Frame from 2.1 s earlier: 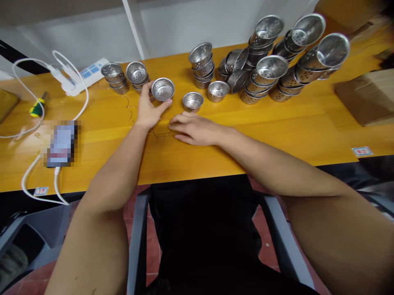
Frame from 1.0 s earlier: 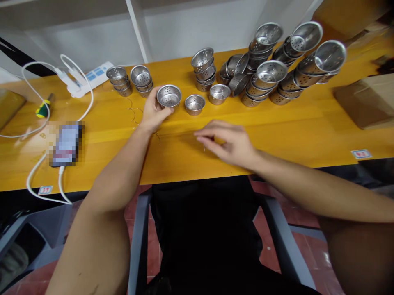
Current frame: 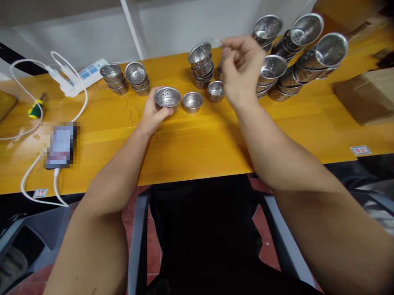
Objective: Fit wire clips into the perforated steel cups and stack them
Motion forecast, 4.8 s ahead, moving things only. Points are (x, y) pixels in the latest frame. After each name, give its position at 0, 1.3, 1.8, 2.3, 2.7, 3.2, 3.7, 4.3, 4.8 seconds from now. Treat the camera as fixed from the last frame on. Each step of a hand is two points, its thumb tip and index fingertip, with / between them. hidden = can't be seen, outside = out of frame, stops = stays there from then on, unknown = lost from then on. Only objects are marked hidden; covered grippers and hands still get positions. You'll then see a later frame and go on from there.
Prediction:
perforated steel cup: hidden (175, 104) (176, 106) (176, 109) (177, 112) (175, 111) (170, 105) (177, 103) (220, 77)
thin curved wire clip: (216, 43) (184, 95) (179, 101) (180, 103) (180, 105) (178, 106) hidden hidden hidden
right hand: (223, 46)/(217, 50) (178, 96)/(179, 96) (175, 98)/(178, 99) (176, 110)/(183, 103) (174, 109)/(186, 105) (170, 113)/(183, 106) (175, 110)/(173, 100) (170, 118)/(164, 94) (215, 83)/(214, 80)

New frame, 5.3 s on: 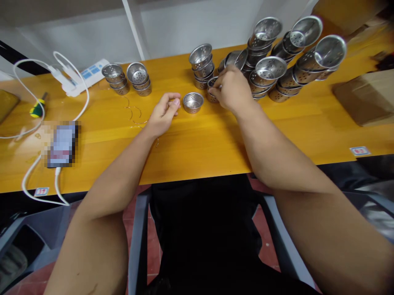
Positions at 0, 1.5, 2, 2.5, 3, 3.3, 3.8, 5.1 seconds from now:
perforated steel cup: (193, 102) (179, 107) (180, 106) (181, 107) (180, 109) (177, 104) (174, 102) (179, 107)
thin curved wire clip: hidden (169, 134) (175, 148) (183, 170) (192, 187) (212, 132) (193, 79) (185, 100)
left hand: (179, 101)/(180, 99) (165, 127)/(164, 130) (177, 110)/(174, 100) (181, 123)/(179, 115) (185, 122)/(179, 93) (186, 118)/(177, 89) (181, 114)/(174, 88) (179, 121)/(176, 101)
right hand: (210, 90)/(208, 90) (182, 113)/(181, 111) (181, 146)/(179, 146) (188, 174)/(182, 159) (202, 181)/(191, 181) (210, 139)/(208, 141) (188, 77)/(195, 80) (185, 104)/(183, 102)

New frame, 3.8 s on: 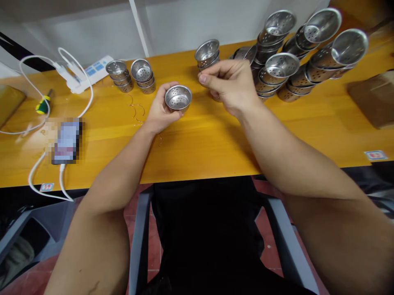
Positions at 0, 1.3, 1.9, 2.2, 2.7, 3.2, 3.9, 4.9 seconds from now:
perforated steel cup: (178, 99) (182, 104) (183, 104) (184, 106) (183, 109) (182, 108) (180, 107) (175, 100)
thin curved wire clip: (199, 75) (190, 97) (189, 97) (189, 101) (186, 101) (186, 105) (184, 107) hidden
left hand: (185, 112)/(178, 85) (183, 120)/(180, 99) (185, 117)/(179, 98) (195, 127)/(184, 99) (200, 119)/(185, 105) (195, 120)/(183, 107) (194, 121)/(181, 106) (190, 111)/(177, 94)
right hand: (193, 73)/(200, 76) (190, 101)/(187, 99) (189, 101)/(187, 98) (188, 104)/(185, 95) (186, 102)/(186, 103) (186, 107)/(191, 105) (185, 114)/(189, 111) (180, 113)/(184, 103)

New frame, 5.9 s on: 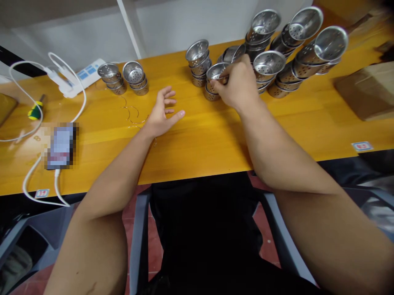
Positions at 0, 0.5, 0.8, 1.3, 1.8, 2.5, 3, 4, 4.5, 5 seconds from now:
perforated steel cup: (133, 72) (133, 72) (132, 73) (132, 73) (144, 73) (182, 94) (181, 101) (188, 95) (189, 90) (190, 94)
perforated steel cup: (137, 83) (137, 83) (140, 82) (140, 83) (152, 84) (180, 105) (178, 113) (183, 106) (184, 102) (184, 102)
perforated steel cup: (140, 90) (140, 90) (143, 89) (145, 89) (155, 92) (182, 114) (177, 117) (155, 95) (154, 87) (154, 87)
left hand: (182, 114)/(173, 88) (154, 95)/(146, 81) (156, 96)/(144, 85) (152, 91)/(147, 88) (164, 99)/(158, 91) (183, 112)/(174, 94) (185, 125)/(177, 101) (163, 101)/(149, 85) (160, 89)/(152, 92) (161, 129)/(153, 121)
right hand: (211, 83)/(216, 81) (210, 79)/(215, 62) (201, 76)/(199, 58) (196, 81)/(195, 67) (198, 77)/(194, 73) (174, 112)/(179, 102) (173, 122)/(181, 111) (178, 110)/(190, 105) (179, 105)/(187, 100) (175, 111)/(183, 82)

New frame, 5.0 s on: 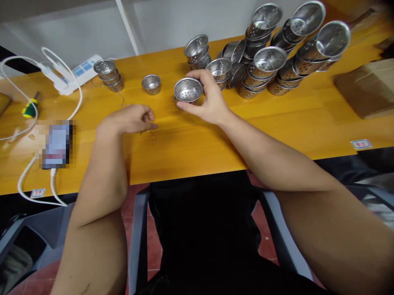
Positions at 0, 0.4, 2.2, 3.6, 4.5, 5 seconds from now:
perforated steel cup: (188, 91) (178, 101) hidden (170, 98) (171, 99) (174, 101)
thin curved wire clip: (152, 134) (152, 134) (148, 169) (179, 92) (177, 94) (182, 91)
left hand: (159, 127)/(151, 120) (183, 127)/(175, 98) unknown
right hand: (173, 109)/(181, 79) (169, 124)/(170, 91) (151, 166)/(152, 167) (174, 96)/(177, 98) (172, 96)/(179, 99) (176, 90)/(182, 96)

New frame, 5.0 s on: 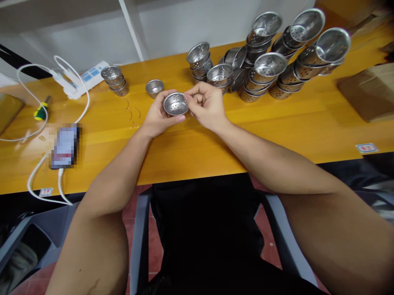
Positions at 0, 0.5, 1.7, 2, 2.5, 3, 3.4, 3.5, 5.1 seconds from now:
perforated steel cup: (176, 104) (178, 107) (173, 108) (174, 108) (174, 108) (168, 102) (171, 103) (171, 103) (230, 106)
thin curved wire clip: (183, 97) (183, 101) (176, 107) (176, 107) (175, 108) hidden hidden hidden hidden
left hand: (179, 127)/(177, 95) (181, 126)/(178, 99) (184, 123)/(179, 105) (184, 124)/(179, 101) (185, 124)/(180, 101) (180, 115)/(172, 92) (181, 118)/(175, 92) (181, 119)/(175, 92) (188, 124)/(187, 113)
right hand: (179, 95)/(185, 100) (177, 102)/(186, 103) (176, 111)/(182, 108) (175, 110)/(183, 106) (175, 113)/(183, 110) (174, 112)/(175, 102) (172, 118)/(171, 110) (172, 118)/(171, 109) (223, 107)/(227, 106)

